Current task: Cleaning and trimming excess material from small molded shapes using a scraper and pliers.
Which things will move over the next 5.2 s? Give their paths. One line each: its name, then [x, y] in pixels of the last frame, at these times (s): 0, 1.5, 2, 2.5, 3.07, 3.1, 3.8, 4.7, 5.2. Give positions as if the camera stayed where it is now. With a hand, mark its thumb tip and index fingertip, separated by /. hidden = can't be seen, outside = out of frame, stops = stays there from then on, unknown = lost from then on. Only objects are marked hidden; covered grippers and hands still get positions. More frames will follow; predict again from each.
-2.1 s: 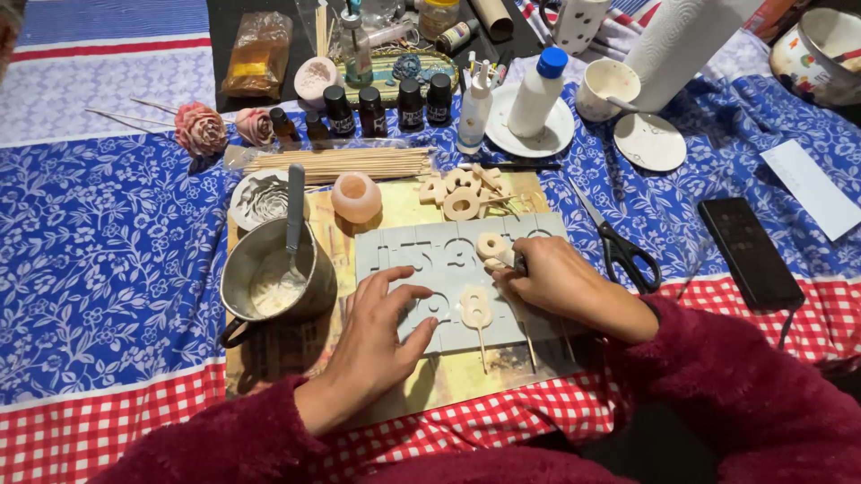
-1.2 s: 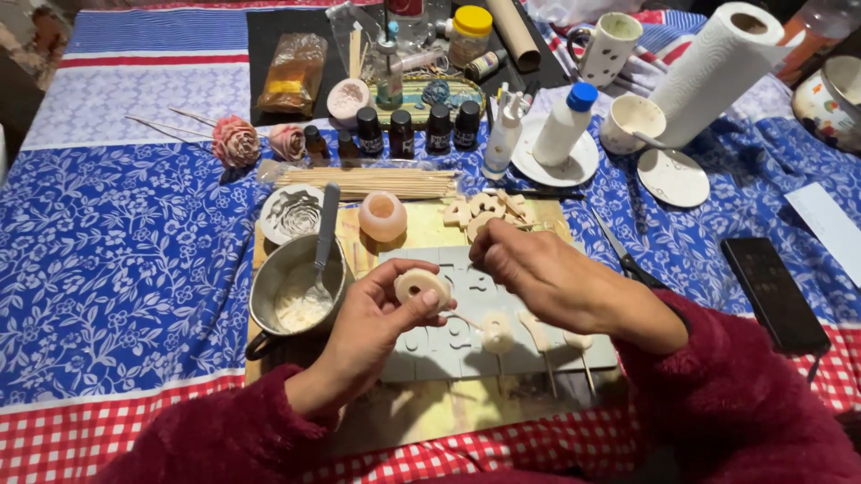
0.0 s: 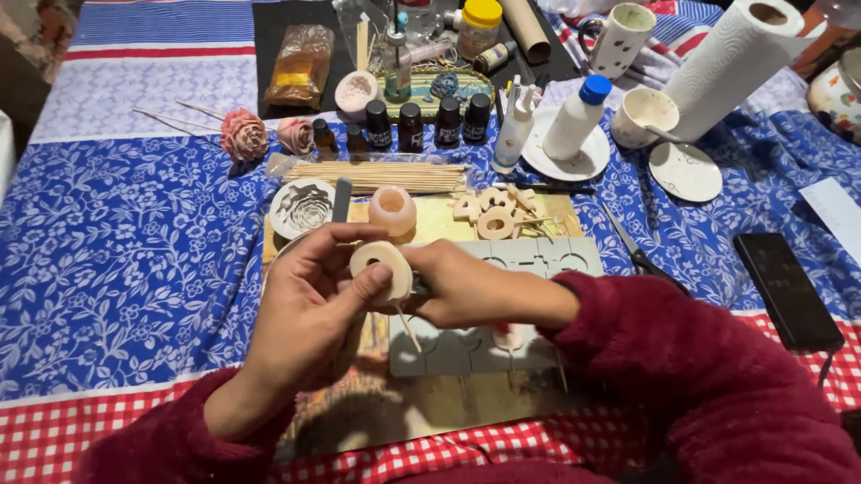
cream wax number on a stick: [381, 272] [492, 292] [502, 297] [503, 308] [499, 303] [499, 303] [497, 300] [491, 290] [488, 285]
small metal pot with wax shavings and a gray-handled utensil: [312, 263] [510, 296] stops
red-handled utility knife: [418, 285] hidden [550, 287] [552, 301] [549, 301] [549, 301] [549, 300] [566, 296] [564, 285]
left hand: [379, 268]/[385, 235] [491, 288]/[493, 263] [495, 292]/[502, 267] [496, 303]/[502, 279] [495, 298]/[498, 276] [495, 297]/[499, 276] [493, 291]/[496, 273] [487, 284]/[488, 266] [484, 280]/[484, 262]
right hand: [385, 307]/[368, 262] [573, 261]/[546, 283] [531, 348]/[534, 303] [518, 346]/[524, 310] [513, 336]/[530, 310] [513, 335]/[530, 310] [512, 325]/[512, 303] [507, 307]/[533, 292] [531, 278]/[544, 285]

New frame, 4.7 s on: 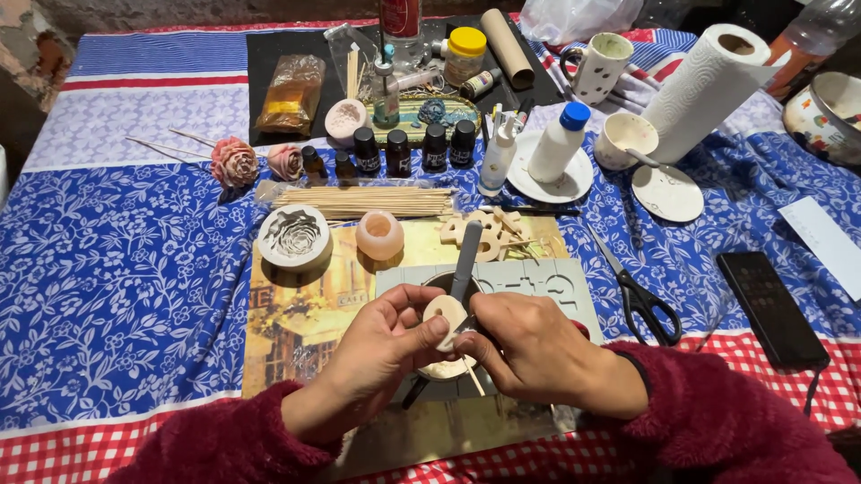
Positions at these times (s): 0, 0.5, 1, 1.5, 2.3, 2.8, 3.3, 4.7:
left hand: [439, 318]/[444, 297] [436, 314]/[439, 294] [431, 312]/[435, 293] [430, 307]/[431, 284] [441, 316]/[448, 288] [439, 316]/[447, 288] [438, 316]/[446, 289] [432, 313]/[441, 285]
right hand: [460, 341]/[486, 324] [481, 311]/[495, 316] [465, 333]/[482, 330] [471, 321]/[490, 323] [475, 297]/[465, 308] [469, 311]/[476, 326] [469, 312]/[483, 335] [469, 313]/[465, 314]

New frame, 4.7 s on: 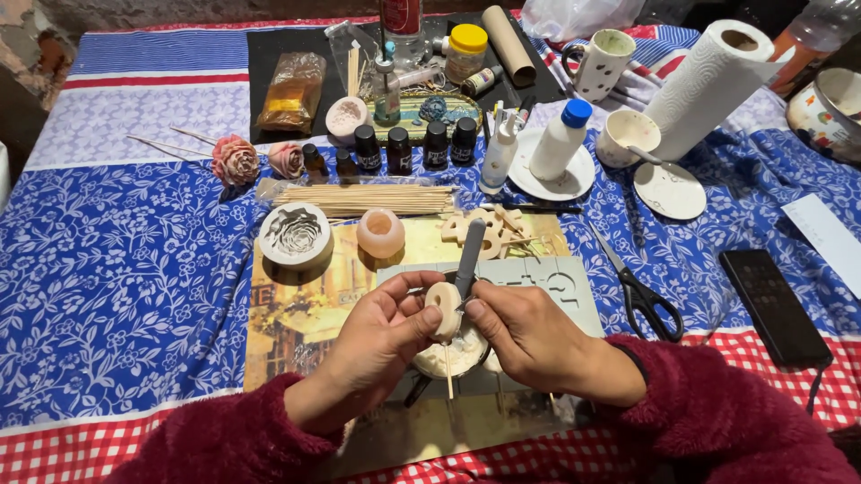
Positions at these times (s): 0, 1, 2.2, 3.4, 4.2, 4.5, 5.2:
right hand: [470, 309]/[466, 311] [470, 309]/[479, 314] [464, 317]/[483, 320] [467, 312]/[486, 321] [457, 323]/[478, 325] [459, 317]/[478, 320] [465, 312]/[481, 319]

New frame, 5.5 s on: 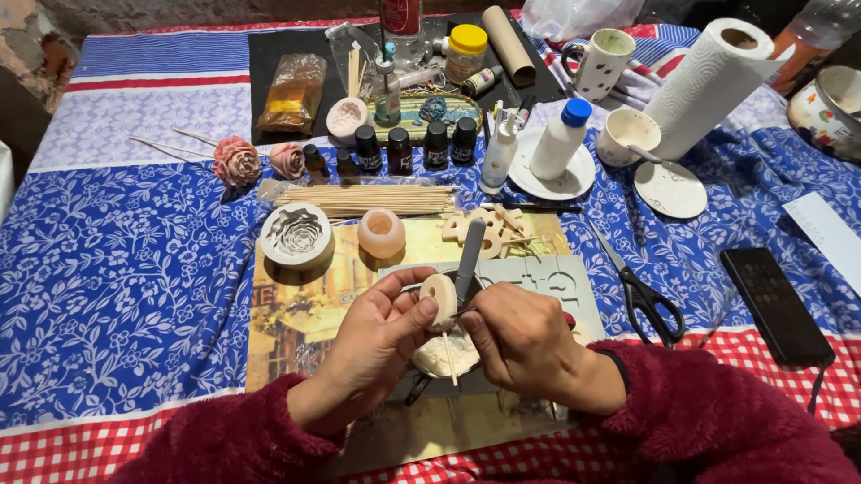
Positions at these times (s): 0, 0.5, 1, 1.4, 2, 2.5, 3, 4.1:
cream wax number on a stick: [437, 301] [438, 301] [438, 301] [437, 300] [422, 301] [426, 306] [431, 308] [441, 325]
red-handled utility knife: [525, 319] [525, 320] [525, 318] [528, 318] [549, 285] [557, 282] [525, 319] [525, 322]
left hand: [428, 299]/[433, 273] [428, 298]/[436, 274] [429, 300]/[434, 274] [427, 296]/[432, 271] [428, 301]/[425, 272] [431, 305]/[429, 279] [430, 304]/[419, 282] [431, 306]/[443, 298]
right hand: [461, 318]/[476, 323] [455, 325]/[477, 329] [459, 319]/[476, 321] [455, 323]/[480, 327] [475, 331]/[481, 312] [475, 328]/[470, 309] [471, 339]/[491, 331] [481, 332]/[492, 326]

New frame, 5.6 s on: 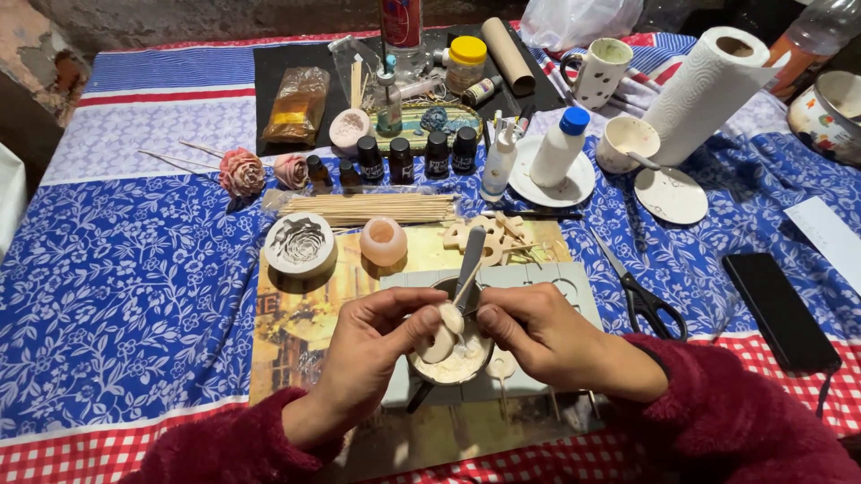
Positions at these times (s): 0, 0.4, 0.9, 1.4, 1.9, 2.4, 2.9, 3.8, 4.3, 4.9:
right hand: [480, 314]/[491, 330] [486, 297]/[503, 329] [482, 311]/[504, 340] [478, 319]/[502, 347] [475, 322]/[498, 352] [476, 326]/[496, 347] [480, 314]/[498, 343] [474, 317]/[489, 341] [473, 323]/[490, 343] [475, 318]/[484, 336]

